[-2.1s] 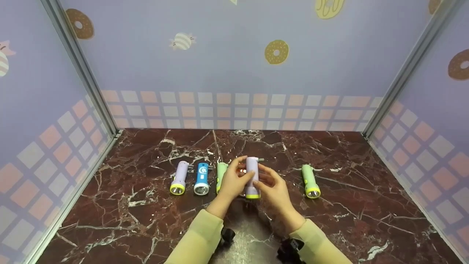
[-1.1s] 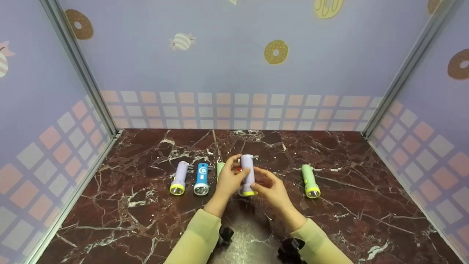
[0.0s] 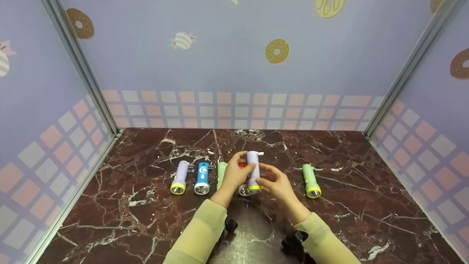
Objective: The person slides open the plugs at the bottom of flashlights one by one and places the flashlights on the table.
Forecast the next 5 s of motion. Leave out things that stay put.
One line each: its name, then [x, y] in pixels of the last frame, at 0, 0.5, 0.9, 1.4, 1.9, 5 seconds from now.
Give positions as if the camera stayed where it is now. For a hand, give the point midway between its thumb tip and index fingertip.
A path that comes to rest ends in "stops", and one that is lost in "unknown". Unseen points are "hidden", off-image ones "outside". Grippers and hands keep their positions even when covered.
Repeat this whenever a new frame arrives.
purple flashlight with yellow rim: [254, 171] [259, 170] [263, 170] [266, 172] [268, 176] [269, 181]
left hand: [249, 155] [254, 154] [259, 155] [261, 157] [261, 163] unknown
right hand: [255, 169] [260, 168] [265, 168] [268, 169] [270, 171] [272, 175]

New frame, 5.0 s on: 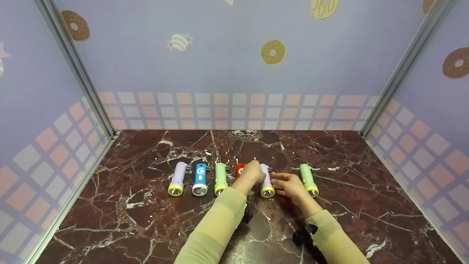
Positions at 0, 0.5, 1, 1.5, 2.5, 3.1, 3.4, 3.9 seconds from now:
right hand: [269, 175] [275, 170] [289, 163] [303, 160] [311, 171] [308, 174] stops

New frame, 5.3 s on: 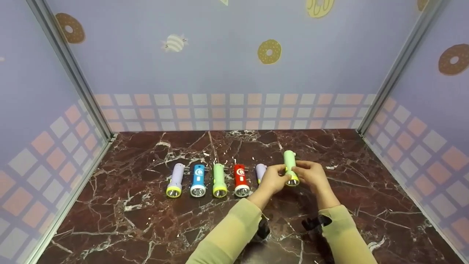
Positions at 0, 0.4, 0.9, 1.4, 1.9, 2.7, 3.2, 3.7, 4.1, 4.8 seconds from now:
green flashlight with yellow rim: [291, 169] [285, 167] [276, 166] [268, 167] [264, 167] [261, 168] [264, 168] stops
left hand: [286, 168] [280, 166] [270, 166] [263, 170] [258, 171] stops
right hand: [290, 162] [285, 160] [276, 160] [268, 162] [263, 164] stops

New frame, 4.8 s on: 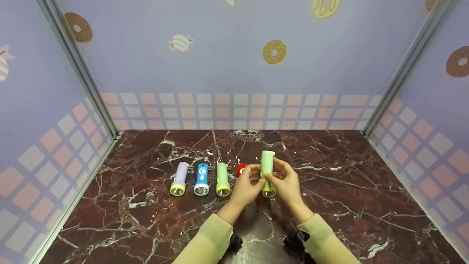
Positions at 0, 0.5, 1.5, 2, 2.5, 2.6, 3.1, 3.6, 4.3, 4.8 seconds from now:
green flashlight with yellow rim: [267, 170] [262, 173] [253, 181] stops
left hand: [261, 171] [253, 163] stops
right hand: [266, 163] [262, 166] [253, 174] stops

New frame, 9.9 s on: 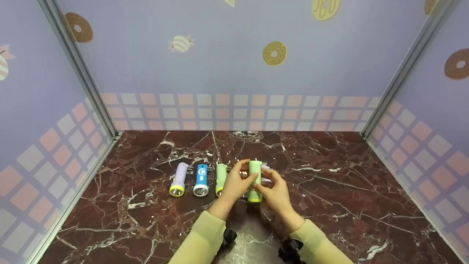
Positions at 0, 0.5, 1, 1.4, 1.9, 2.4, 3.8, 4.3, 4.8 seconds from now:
green flashlight with yellow rim: [255, 181] [255, 181] [254, 179] [249, 176] [249, 176] [249, 177] [262, 170] [270, 169] [278, 171]
left hand: [251, 164] [251, 165] [249, 163] [244, 159] [244, 160] [245, 160] [258, 154] [266, 154] [274, 155]
right hand: [255, 174] [255, 173] [255, 172] [251, 174] [250, 175] [251, 175] [263, 169] [271, 168] [279, 169]

